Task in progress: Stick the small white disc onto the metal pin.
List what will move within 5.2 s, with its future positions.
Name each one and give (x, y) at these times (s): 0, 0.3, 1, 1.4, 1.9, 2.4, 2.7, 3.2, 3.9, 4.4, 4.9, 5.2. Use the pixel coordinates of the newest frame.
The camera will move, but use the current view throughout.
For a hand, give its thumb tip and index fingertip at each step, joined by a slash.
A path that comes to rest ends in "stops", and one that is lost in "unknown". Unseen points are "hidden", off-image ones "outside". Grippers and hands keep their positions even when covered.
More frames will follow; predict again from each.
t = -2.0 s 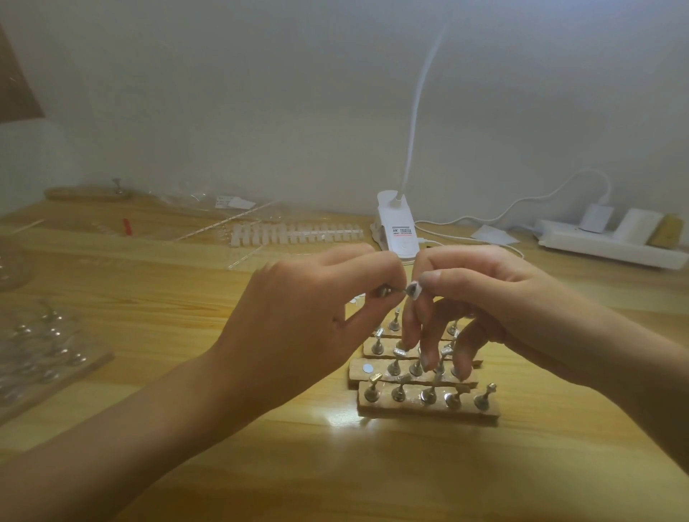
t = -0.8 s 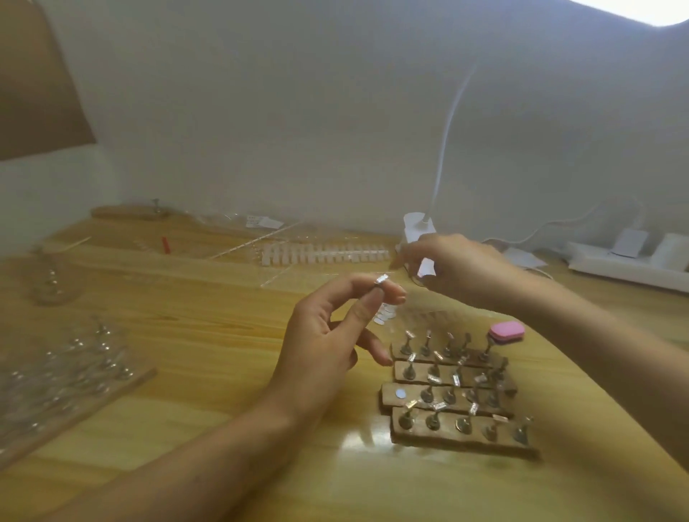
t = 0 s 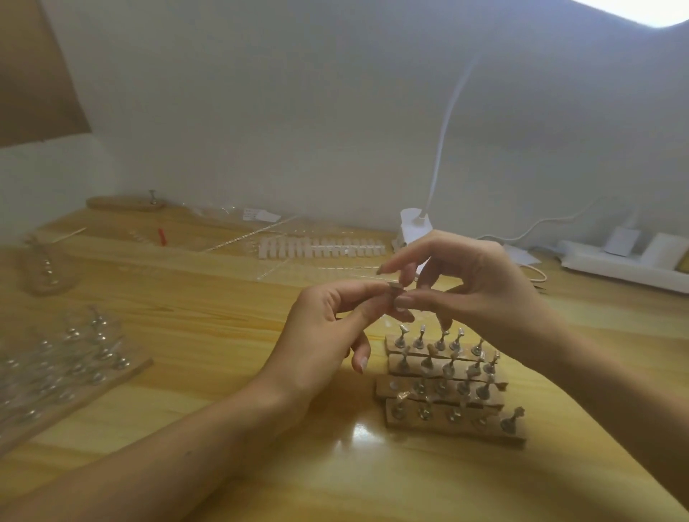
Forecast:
metal pin stand: (390, 288) (394, 294) (345, 279) (363, 316) (387, 367) (392, 373) (391, 372) (402, 317) hidden hidden hidden hidden
wooden five-pin holder: (439, 393) (439, 393) (439, 393) (439, 393) (439, 393) (439, 393) (449, 391) (454, 335) (482, 341) stops
wooden five-pin holder: (447, 370) (447, 370) (447, 370) (447, 370) (447, 370) (447, 370) (447, 370) (444, 318) (454, 320) (454, 320) hidden hidden
wooden five-pin holder: (438, 350) (438, 350) (438, 350) (438, 350) (438, 350) (438, 350) (438, 350) (440, 305) (447, 305) (447, 305) hidden hidden
strip of clear nail tips: (433, 315) (433, 315) (433, 315) (433, 315) (433, 315) (473, 305) (515, 273) (524, 312) (465, 340) (476, 350) (504, 338) (540, 317)
left hand: (390, 294)/(409, 290) (394, 297)/(418, 296) (350, 284)/(367, 288) (377, 309)/(384, 309) (391, 377)/(403, 371) (393, 387)/(402, 367) (398, 395)/(403, 359) (409, 334)/(402, 305) (418, 343)/(415, 327) (452, 349)/(435, 337) (477, 325)/(450, 331) (526, 321)/(493, 331)
right hand: (396, 303)/(387, 274) (399, 292)/(389, 284) (368, 294)/(372, 284) (412, 261)/(403, 257) (466, 318)/(458, 297) (480, 305)/(477, 281) (535, 281)/(537, 273) (561, 330)/(545, 321) (494, 341)/(491, 325) (486, 350)/(486, 319) (483, 323)/(490, 271) (502, 299)/(530, 250)

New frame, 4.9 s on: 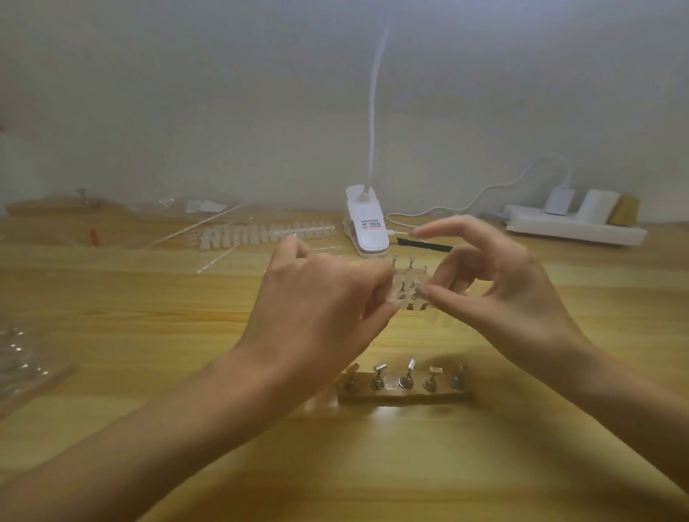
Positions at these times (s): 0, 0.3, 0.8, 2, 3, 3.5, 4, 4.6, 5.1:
strip of clear nail tips: (405, 297) (421, 270) (403, 299) hidden (376, 287) (378, 286) (374, 295) (365, 312) (387, 316)
short strip of clear nail tips: hidden hidden hidden hidden hidden hidden hidden (523, 308) (533, 318)
left hand: (402, 290)/(374, 299) (437, 280)/(408, 294) (413, 297)/(405, 293) (400, 268)/(391, 278) (369, 294)/(368, 289) (390, 288)/(375, 295) (403, 280)/(391, 293) (366, 313)/(382, 289) (376, 316)/(363, 309)
right hand: (412, 289)/(412, 236) (424, 262)/(444, 211) (428, 292)/(415, 221) (461, 285)/(420, 196) (421, 284)/(420, 268) (410, 269)/(436, 286) (414, 279)/(430, 285) (492, 306)/(502, 286) (406, 318)/(406, 311)

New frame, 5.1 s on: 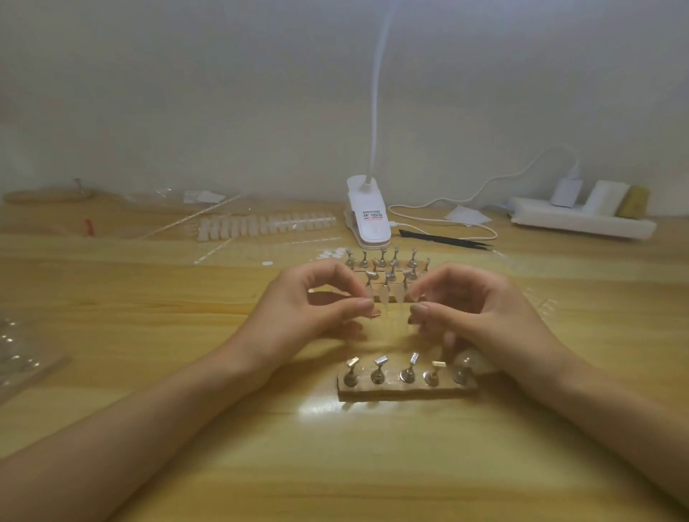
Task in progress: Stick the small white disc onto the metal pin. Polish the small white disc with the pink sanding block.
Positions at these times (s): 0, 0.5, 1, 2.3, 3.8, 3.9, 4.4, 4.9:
pink sanding block: (454, 280) (454, 280) (454, 280) (402, 307) (398, 309) (397, 310) (395, 320) (396, 319)
strip of clear nail tips: (390, 309) (392, 307) (375, 342) stops
clear nail tip: hidden hidden (363, 299) (386, 300) stops
left hand: (378, 309)/(365, 302) (379, 297)/(362, 299) (365, 302)/(348, 300) (390, 297)/(382, 302) stops
right hand: (409, 311)/(409, 304) (414, 312)/(420, 305) (484, 264)/(477, 251) (415, 304)/(414, 291) (409, 305)/(404, 295) (411, 307)/(404, 297) stops

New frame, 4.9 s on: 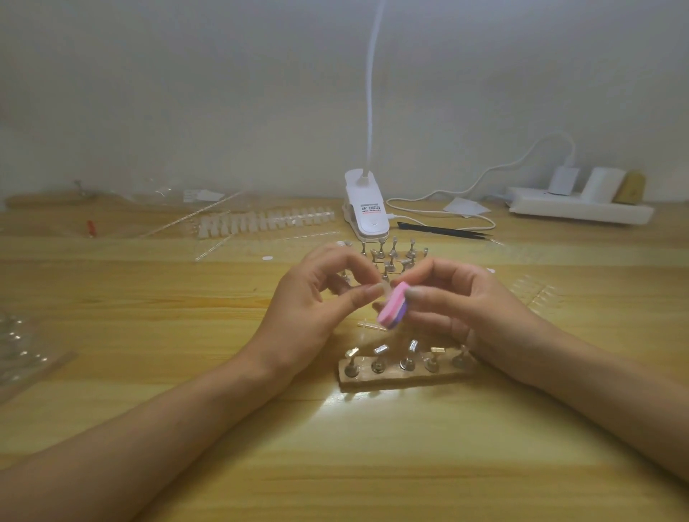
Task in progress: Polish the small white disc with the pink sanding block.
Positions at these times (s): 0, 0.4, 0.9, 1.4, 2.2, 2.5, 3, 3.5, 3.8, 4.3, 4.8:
pink sanding block: (394, 305) (393, 308) (388, 313) (394, 300) (396, 301) (394, 296) (400, 289) (389, 310) (397, 293) (397, 300) (406, 285)
right hand: (407, 295)/(399, 286) (406, 296)/(397, 287) (406, 298)/(398, 288) (407, 288)/(403, 279) (412, 292)/(403, 281) (410, 291)/(402, 282) (415, 283)/(405, 275) (398, 294)/(396, 288) (409, 287)/(402, 279) (408, 289)/(403, 281) (417, 283)/(410, 276)

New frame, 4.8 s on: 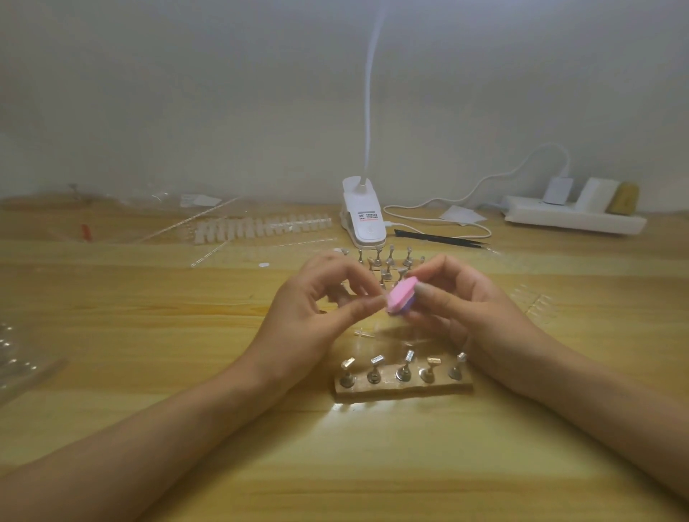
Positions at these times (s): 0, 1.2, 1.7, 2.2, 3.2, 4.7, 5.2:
pink sanding block: (403, 295) (401, 298) (399, 308) (392, 320) (398, 305) (393, 314) (443, 269)
right hand: (413, 293)/(407, 285) (410, 294)/(404, 288) (408, 298)/(401, 289) (406, 303)/(399, 294) (410, 301)/(403, 292) (404, 306)/(399, 296) (460, 265)/(454, 255)

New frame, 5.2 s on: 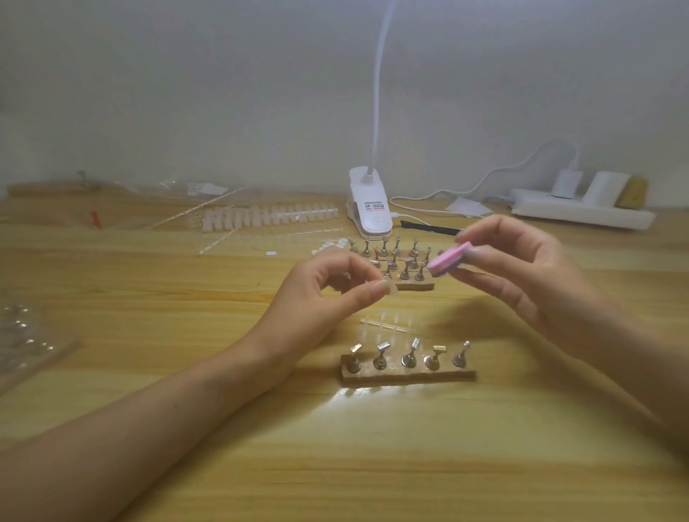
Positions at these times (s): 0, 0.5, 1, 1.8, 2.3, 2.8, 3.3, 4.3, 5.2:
pink sanding block: (450, 258) (481, 336) (481, 336) (481, 336) (481, 336) (481, 336) (481, 336) (481, 336) (467, 282)
strip of clear nail tips: (384, 325) (384, 325) (384, 325) (384, 325) (384, 325) (384, 325) (384, 325) (411, 284) (411, 310)
clear nail tip: (392, 287) (385, 292) (384, 282) (365, 344) (360, 347) stops
left hand: (391, 287)/(385, 294) (389, 294)/(387, 299) (360, 364)/(381, 296) (373, 358)/(371, 300) (377, 359)/(376, 298) (371, 365)/(377, 301) (362, 305)/(371, 297) (398, 284)/(386, 285) (395, 295)/(384, 299)
right hand: (467, 254)/(460, 245) (392, 312)/(379, 285) (378, 294)/(380, 272) (354, 362)/(360, 342) (338, 364)/(352, 345) (400, 325)/(386, 350) (439, 313)/(437, 301) (422, 293)/(419, 289) (454, 288)/(460, 270)

